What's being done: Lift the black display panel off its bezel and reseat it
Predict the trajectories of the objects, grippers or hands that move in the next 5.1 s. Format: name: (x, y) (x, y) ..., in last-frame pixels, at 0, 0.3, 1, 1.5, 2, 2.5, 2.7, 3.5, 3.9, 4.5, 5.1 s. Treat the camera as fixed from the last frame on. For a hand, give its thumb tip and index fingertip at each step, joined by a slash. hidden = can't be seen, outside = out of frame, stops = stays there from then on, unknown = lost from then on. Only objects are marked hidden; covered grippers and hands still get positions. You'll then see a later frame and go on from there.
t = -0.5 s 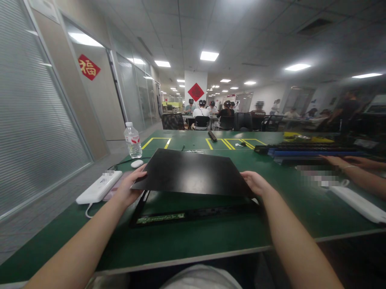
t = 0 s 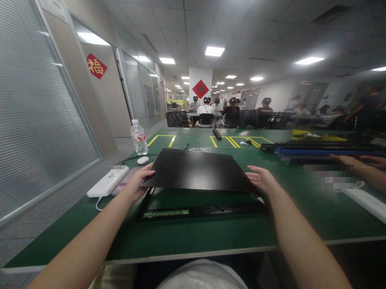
black display panel: (198, 169) (200, 172) (200, 175) (200, 177) stops
left hand: (157, 174)/(160, 162) (159, 177)/(162, 168) (160, 177)/(158, 169) (158, 178)/(156, 170) (159, 179)/(157, 172) (161, 180)/(159, 174) stops

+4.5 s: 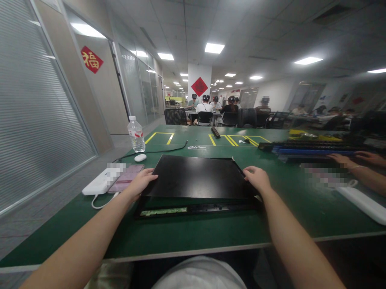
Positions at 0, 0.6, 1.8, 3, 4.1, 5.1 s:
left hand: (160, 176)/(160, 171) (160, 176)/(159, 171) (160, 177)/(159, 171) (158, 174)/(156, 170) (159, 181)/(156, 179) (154, 181)/(157, 181)

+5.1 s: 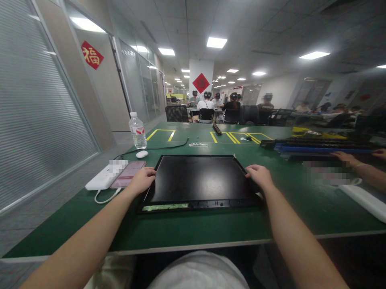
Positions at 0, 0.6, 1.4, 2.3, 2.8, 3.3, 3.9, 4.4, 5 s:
left hand: (155, 178)/(159, 178) (152, 179)/(159, 177) (150, 178)/(159, 176) (162, 199)/(171, 179) (159, 201)/(173, 179) (162, 198)/(172, 179) (155, 178)/(161, 176) (152, 179)/(159, 173) (155, 179)/(162, 164)
right hand: (247, 169)/(245, 170) (248, 169)/(245, 170) (247, 169)/(245, 170) (248, 170)/(244, 170) (241, 173)/(237, 168) (239, 176)/(234, 172) (246, 175)/(242, 173) (249, 178)/(241, 173) (249, 179)/(242, 173)

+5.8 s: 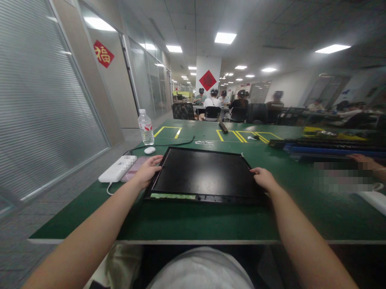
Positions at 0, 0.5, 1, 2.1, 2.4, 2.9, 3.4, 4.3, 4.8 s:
black display panel: (206, 173) (206, 171) (207, 173) (207, 171) (208, 169) (207, 166) (208, 164) (233, 157) (266, 154)
left hand: (163, 170)/(163, 158) (168, 167)/(165, 159) (171, 171)/(170, 163) (172, 168)/(171, 160) (172, 167)/(171, 158) (172, 166)/(170, 155) (167, 161)/(166, 151) (170, 164)/(170, 159) (172, 177)/(175, 170)
right hand: (256, 178)/(248, 172) (256, 178)/(249, 172) (256, 178)/(249, 172) (253, 176)/(249, 173) (254, 176)/(249, 172) (251, 170)/(250, 168) (252, 167)/(253, 165) (272, 161)/(273, 159) (283, 163)/(290, 163)

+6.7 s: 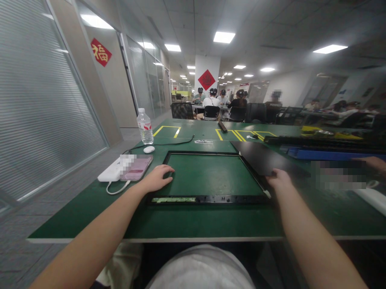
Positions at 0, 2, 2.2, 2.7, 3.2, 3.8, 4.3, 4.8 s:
black display panel: (265, 158) (247, 148) (240, 151) (218, 158) (203, 161) (200, 162) (205, 166) (206, 169)
left hand: (174, 179)/(176, 173) (173, 171)/(174, 165) (173, 165)/(172, 159) (166, 159)/(170, 158) (159, 155)/(162, 150) (160, 157)/(162, 151) (168, 162)/(169, 155) (170, 164)/(170, 159)
right hand: (272, 169)/(272, 164) (274, 158)/(277, 157) unknown

